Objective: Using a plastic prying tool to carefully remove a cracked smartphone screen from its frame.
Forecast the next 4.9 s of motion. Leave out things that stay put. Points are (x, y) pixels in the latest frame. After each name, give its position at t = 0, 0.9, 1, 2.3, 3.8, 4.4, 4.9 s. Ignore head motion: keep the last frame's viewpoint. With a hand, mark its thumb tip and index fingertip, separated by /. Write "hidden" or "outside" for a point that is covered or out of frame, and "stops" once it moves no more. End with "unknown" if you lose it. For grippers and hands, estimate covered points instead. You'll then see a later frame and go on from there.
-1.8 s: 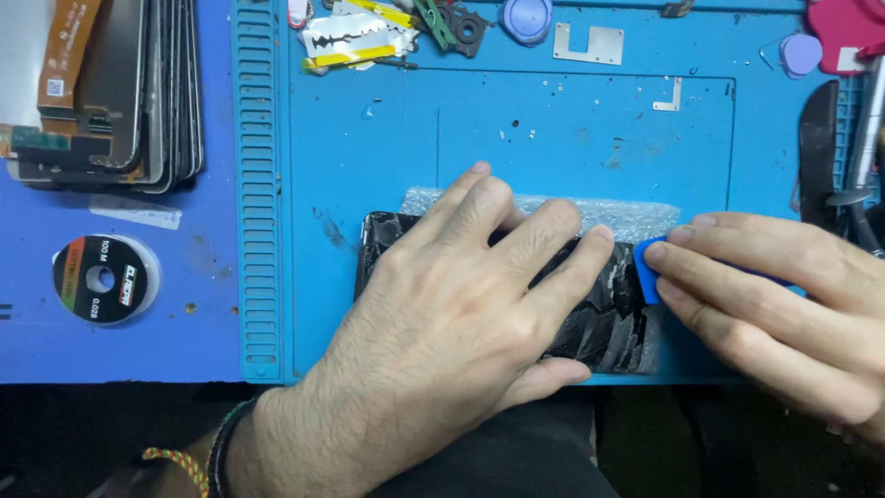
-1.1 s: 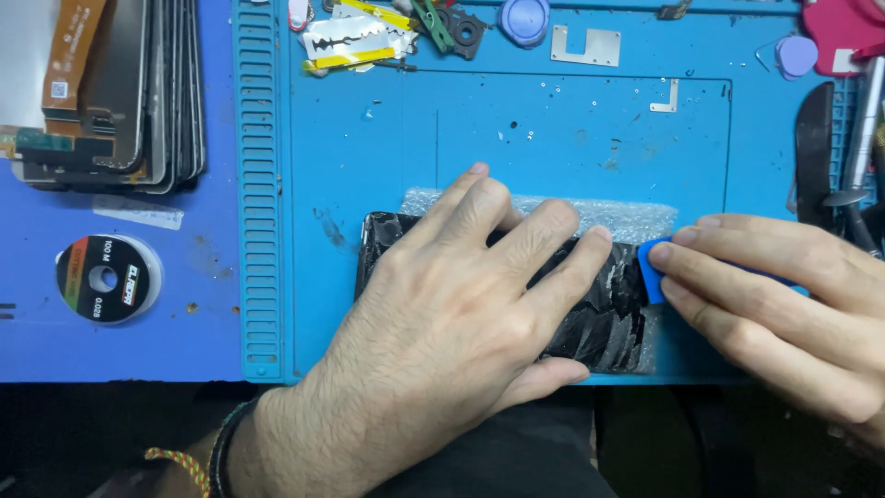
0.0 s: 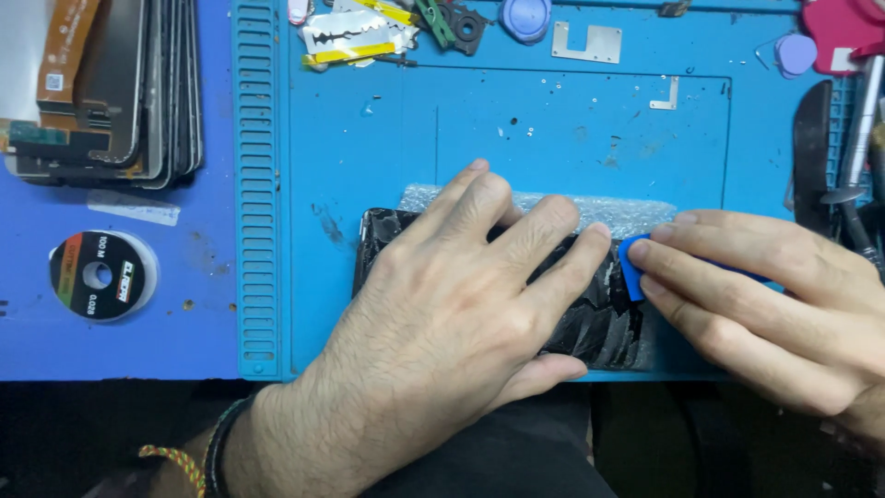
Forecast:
right hand: (689, 309)/(652, 264) (709, 321)/(664, 267) (686, 311)/(653, 264) (690, 313)/(651, 263) (683, 302)/(661, 273) (711, 320)/(665, 276) (690, 318)/(652, 276)

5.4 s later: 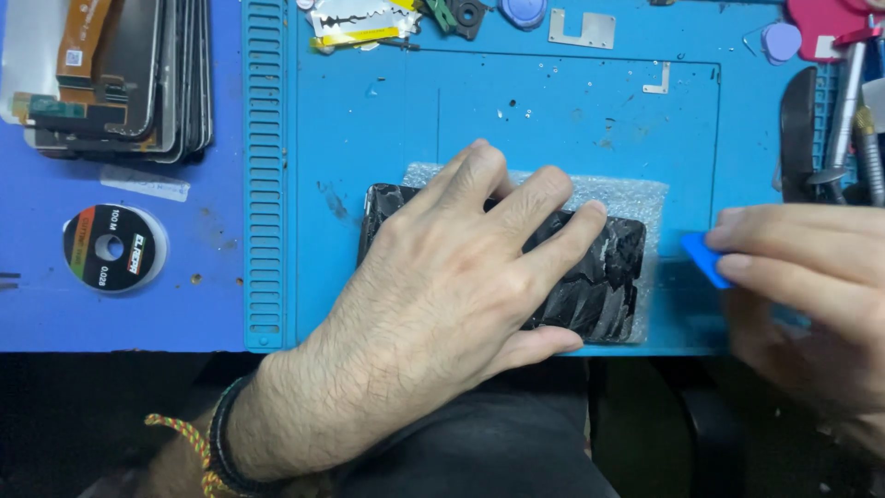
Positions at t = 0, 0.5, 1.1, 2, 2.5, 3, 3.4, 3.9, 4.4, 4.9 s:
blue plastic prying tool: (711, 260) (714, 235) (704, 247) (692, 226) (687, 226) (684, 227) (702, 232) stops
right hand: (722, 267)/(733, 256) (700, 314)/(649, 254) (737, 317)/(655, 258) (711, 288)/(641, 264) (714, 291)/(640, 257) (703, 290)/(630, 250) (730, 280)/(649, 262) (742, 290)/(657, 263) (744, 290)/(665, 259) (748, 284)/(661, 262)

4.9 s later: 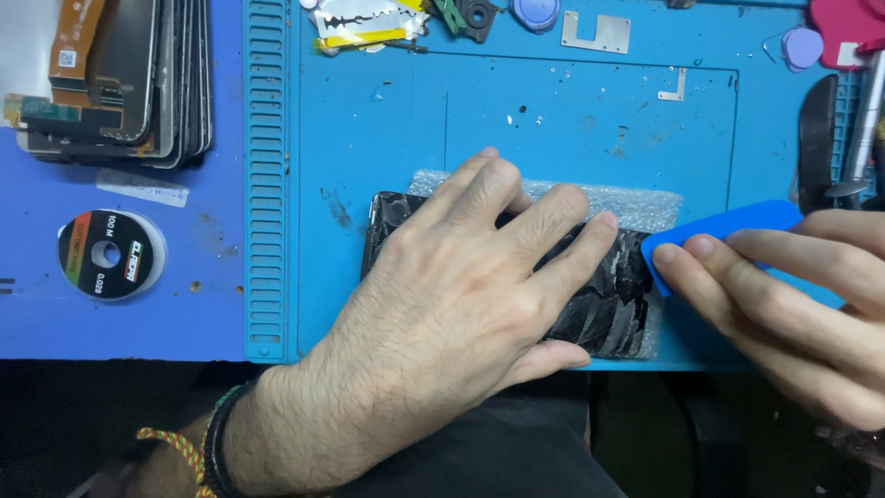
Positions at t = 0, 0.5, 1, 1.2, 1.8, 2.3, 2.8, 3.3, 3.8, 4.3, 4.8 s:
blue plastic prying tool: (722, 237) (728, 235) (726, 236) (724, 233) (722, 238) (721, 288) (747, 258) (741, 243) (748, 241) (752, 245) (745, 222)
left hand: (567, 368)/(603, 216) (570, 370)/(599, 219) (568, 371)/(597, 221) (569, 369)/(598, 220) (572, 369)/(604, 222) (563, 382)/(622, 268) (589, 359)/(647, 211) (585, 353)/(651, 207) (593, 361)/(673, 216) (606, 365)/(654, 200) (621, 372)/(654, 202)
right hand: (763, 296)/(674, 271) (734, 283)/(660, 265) (765, 303)/(678, 267) (769, 298)/(675, 264) (745, 296)/(658, 263) (726, 309)/(725, 265) (688, 241)/(735, 224) (699, 243)/(768, 205) (722, 247)/(771, 209) (720, 250)/(776, 217) (748, 241)/(776, 201)

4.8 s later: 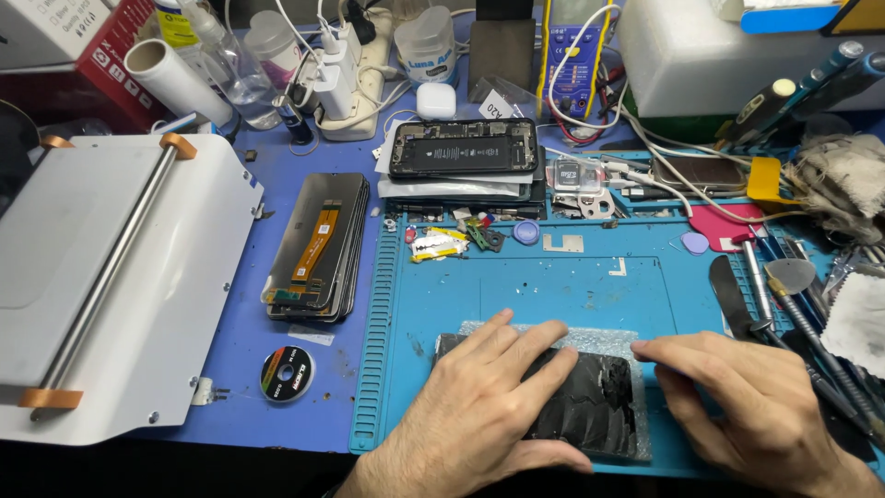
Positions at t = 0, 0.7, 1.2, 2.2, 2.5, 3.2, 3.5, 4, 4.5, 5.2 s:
blue plastic prying tool: (647, 360) (648, 323) (664, 376) (676, 386) (665, 383) (672, 386) (665, 383) (668, 384) (663, 381) (666, 390)
left hand: (586, 469)/(564, 349) (555, 434)/(542, 325) (562, 458)/(543, 331) (554, 448)/(537, 343) (554, 453)/(538, 345) stops
right hand: (661, 373)/(651, 344) (682, 329)/(659, 316) (665, 366)/(632, 353) (682, 422)/(629, 389) (673, 422)/(616, 380) (669, 423)/(619, 384) (667, 429)/(617, 384) (676, 434)/(618, 385) (662, 427)/(614, 383) (663, 424)/(617, 386)

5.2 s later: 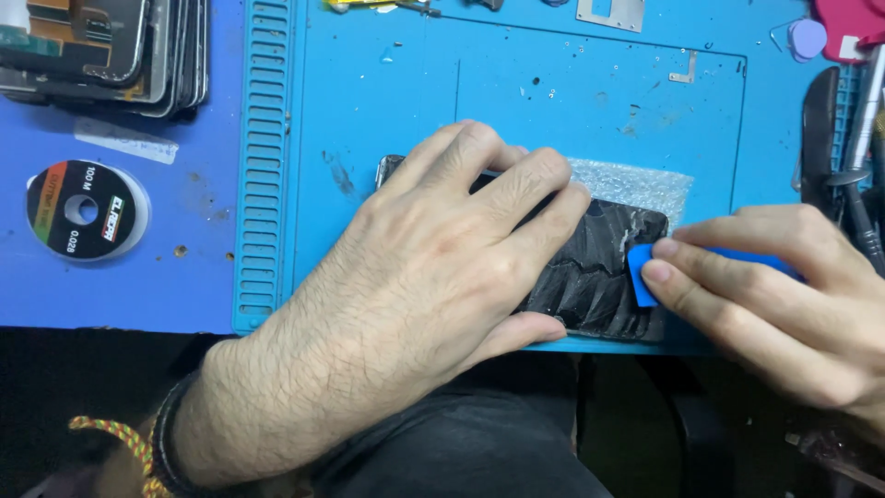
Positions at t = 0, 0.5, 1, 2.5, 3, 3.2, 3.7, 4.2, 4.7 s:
blue plastic prying tool: (711, 270) (712, 259) (709, 263) (710, 280) (688, 271) (703, 268) stops
right hand: (678, 303)/(645, 254) (685, 289)/(647, 244) (681, 301)/(639, 248) (710, 316)/(677, 265) (718, 299)/(648, 252) (716, 281)/(645, 239) (703, 292)/(643, 243) (703, 291)/(644, 234) (702, 291)/(643, 235)

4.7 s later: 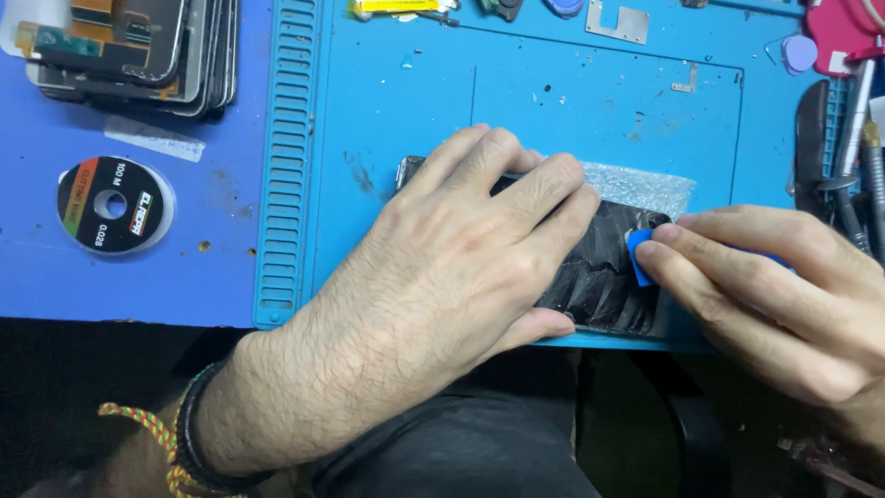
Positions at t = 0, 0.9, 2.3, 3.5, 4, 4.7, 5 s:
blue plastic prying tool: (704, 260) (706, 263) (691, 260) (701, 274) (695, 266) (688, 259) (686, 261)
right hand: (707, 286)/(651, 232) (708, 288)/(651, 242) (692, 293)/(638, 242) (702, 305)/(646, 250) (702, 301)/(650, 243) (692, 291)/(639, 237) (694, 297)/(637, 238)

